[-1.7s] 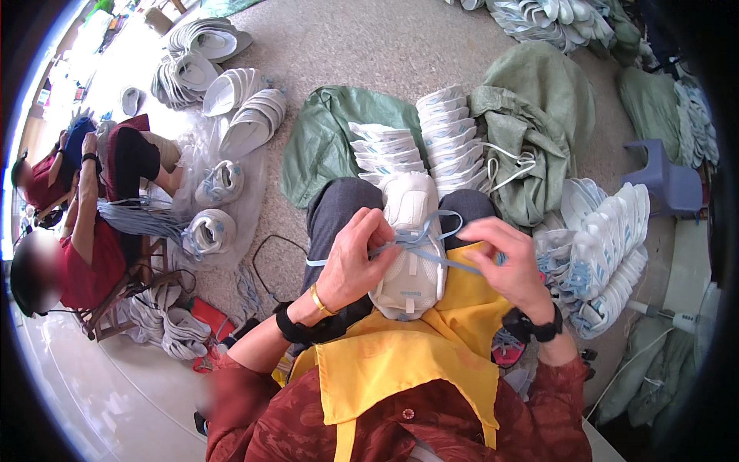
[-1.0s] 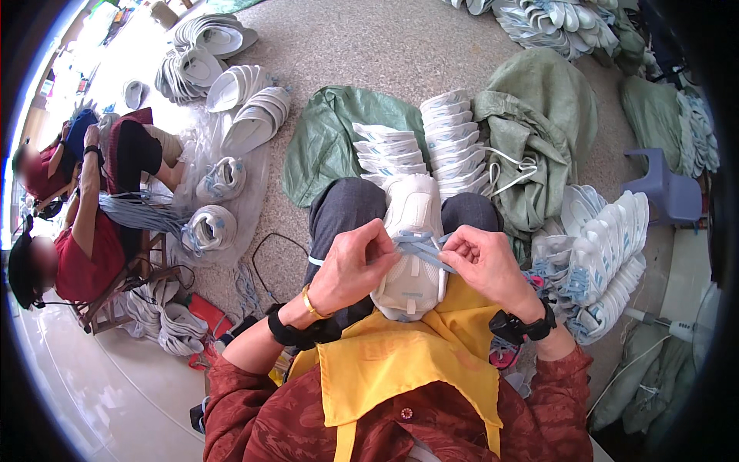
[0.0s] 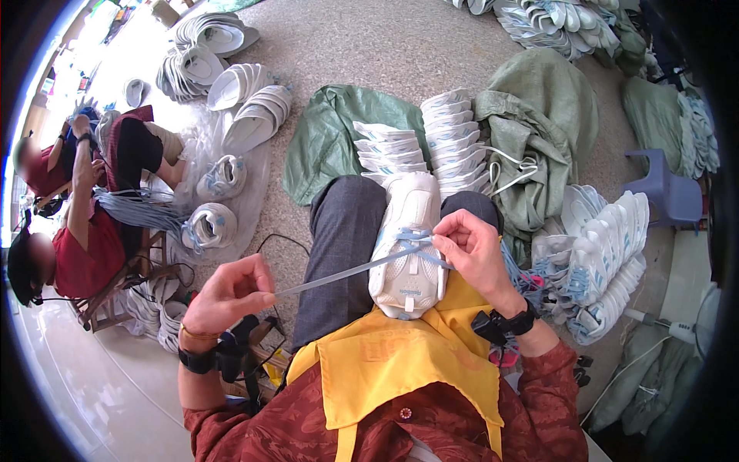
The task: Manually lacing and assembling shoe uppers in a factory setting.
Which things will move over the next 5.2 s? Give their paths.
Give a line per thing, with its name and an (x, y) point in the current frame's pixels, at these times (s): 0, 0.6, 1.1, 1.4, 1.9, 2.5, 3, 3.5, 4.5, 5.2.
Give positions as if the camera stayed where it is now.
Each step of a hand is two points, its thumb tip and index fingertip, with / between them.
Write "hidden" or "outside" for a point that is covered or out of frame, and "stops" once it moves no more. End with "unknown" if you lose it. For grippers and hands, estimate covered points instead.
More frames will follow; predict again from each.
left hand: (274, 301)/(262, 293) (267, 280)/(252, 269) (337, 266)/(335, 250) (382, 263)/(376, 254) (394, 261)/(398, 251) (364, 255)/(357, 250) (287, 251)/(281, 247) (166, 239)/(161, 240) (127, 212)/(123, 215) (345, 283)/(339, 283)
right hand: (434, 238)/(438, 233) (448, 267)/(453, 256) (447, 266)/(451, 260) (448, 265)/(451, 257) (430, 238)/(432, 234) (466, 262)/(469, 257) (524, 267)/(524, 260) (588, 280)/(586, 273) (602, 287)/(599, 288) (467, 283)/(460, 277)

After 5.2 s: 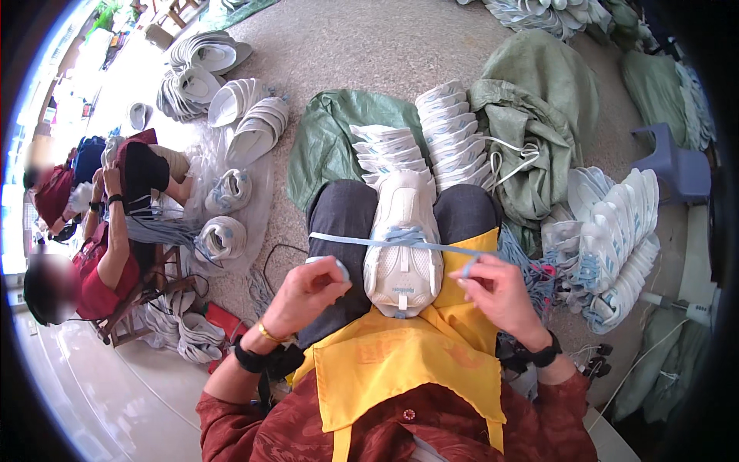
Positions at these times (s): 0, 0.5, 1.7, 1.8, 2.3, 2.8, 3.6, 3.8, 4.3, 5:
light blue shoelace: (404, 240) (404, 235) (405, 235) (405, 235) (404, 234) (404, 234) (399, 233) (392, 230) (390, 229) (426, 258)
left hand: (342, 285)/(337, 286) (364, 249)/(358, 249) (373, 242)/(368, 242) (372, 244)/(367, 243) (376, 245)/(368, 243) (379, 242)/(369, 239) (382, 248)/(370, 243) (383, 260)/(371, 247) (379, 257)/(376, 246) (417, 253)/(416, 241)
right hand: (465, 279)/(457, 274) (443, 236)/(437, 230) (437, 243)/(445, 237) (433, 251)/(444, 238) (436, 253)/(441, 241) (440, 254)/(438, 247) (416, 261)/(416, 255) (400, 258)/(399, 247) (389, 252)/(395, 249) (451, 272)/(462, 273)

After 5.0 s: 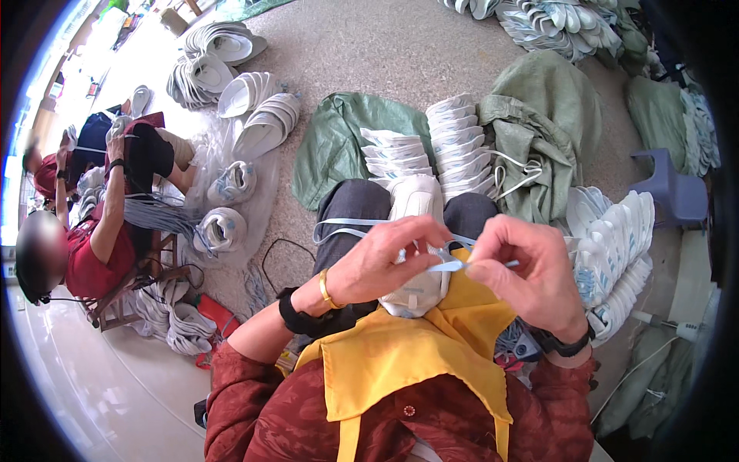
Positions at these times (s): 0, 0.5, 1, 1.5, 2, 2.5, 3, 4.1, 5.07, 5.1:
light blue shoelace: (441, 256) (416, 241) (412, 247) stops
left hand: (429, 253)/(430, 241) (364, 227)/(364, 244) (270, 236)/(259, 236) (389, 234)/(379, 221) (388, 264)/(373, 257) (403, 258)/(390, 252) (399, 254)/(387, 255) (399, 256)/(386, 249) (276, 286)/(261, 281) (274, 287)/(259, 282)
right hand: (469, 268)/(478, 270) (507, 270)/(506, 279) (550, 269)/(546, 269) (461, 267)/(461, 262) (481, 288)/(486, 293) (500, 316)/(504, 319) (494, 312)/(497, 315) (436, 251)/(439, 241) (449, 257)/(451, 244) (451, 260)/(453, 247)

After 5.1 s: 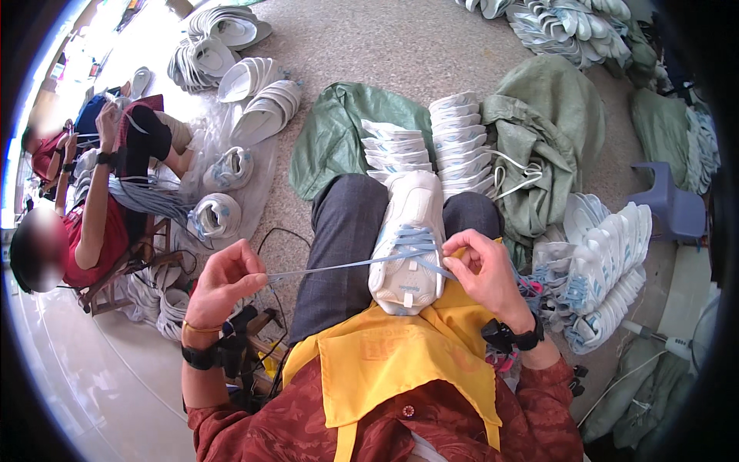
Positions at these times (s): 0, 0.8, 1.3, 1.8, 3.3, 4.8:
left hand: (267, 280)/(252, 273) (268, 248)/(260, 247) (232, 245)/(225, 241) (155, 238)/(150, 238) (347, 281)/(337, 280) (378, 242)/(366, 244)
right hand: (447, 260)/(450, 248) (470, 271)/(471, 258) (553, 273)/(550, 264) (596, 286)/(593, 278) (462, 250)/(452, 241) (447, 247)/(448, 239)

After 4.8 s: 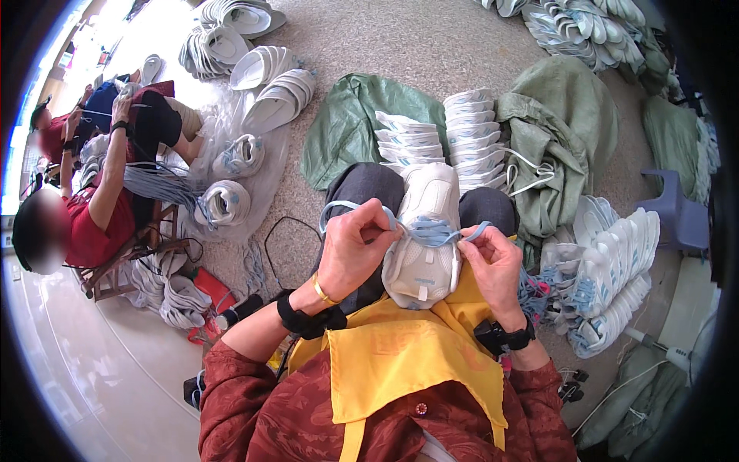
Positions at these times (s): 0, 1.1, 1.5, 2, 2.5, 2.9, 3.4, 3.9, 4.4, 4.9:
left hand: (392, 233)/(380, 234) (398, 237)/(381, 232) (401, 236)/(396, 230) (404, 241)/(397, 236) (401, 254)/(399, 238) (400, 252)/(404, 238) (442, 266)/(455, 253) (401, 240)/(395, 240) (340, 251)/(327, 260) (398, 222)/(383, 214)
right hand: (462, 241)/(463, 233) (466, 252)/(481, 241) (462, 260)/(462, 241) (463, 263)/(457, 250) (425, 258)/(430, 252) (416, 250)/(419, 245) (457, 275)/(465, 272) (475, 266)/(473, 276) (564, 285)/(563, 294) (560, 277)/(557, 286)

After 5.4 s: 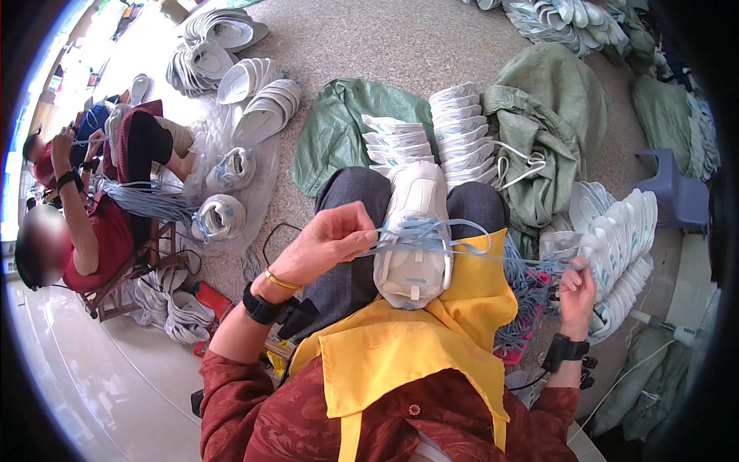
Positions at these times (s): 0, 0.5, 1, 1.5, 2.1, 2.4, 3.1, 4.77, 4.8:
light blue shoelace: (417, 238) (416, 238) (418, 240) (417, 237) (417, 239) (414, 240) (418, 241) (430, 249) (427, 248)
left hand: (375, 231)/(367, 234) (389, 254)/(376, 243) (393, 258)/(383, 248) (394, 258)/(386, 249) (303, 272)/(290, 266) (261, 284)/(246, 277) (272, 282)/(264, 270) (418, 259)/(413, 247) (411, 252)/(405, 241)
right hand: (589, 261)/(584, 258) (593, 265)/(588, 271) (520, 251)/(520, 239) (451, 261)/(448, 257) (457, 228)/(454, 221) (455, 228)/(452, 217) (455, 255)/(460, 245) (476, 285)/(472, 284) (481, 285)/(477, 283)

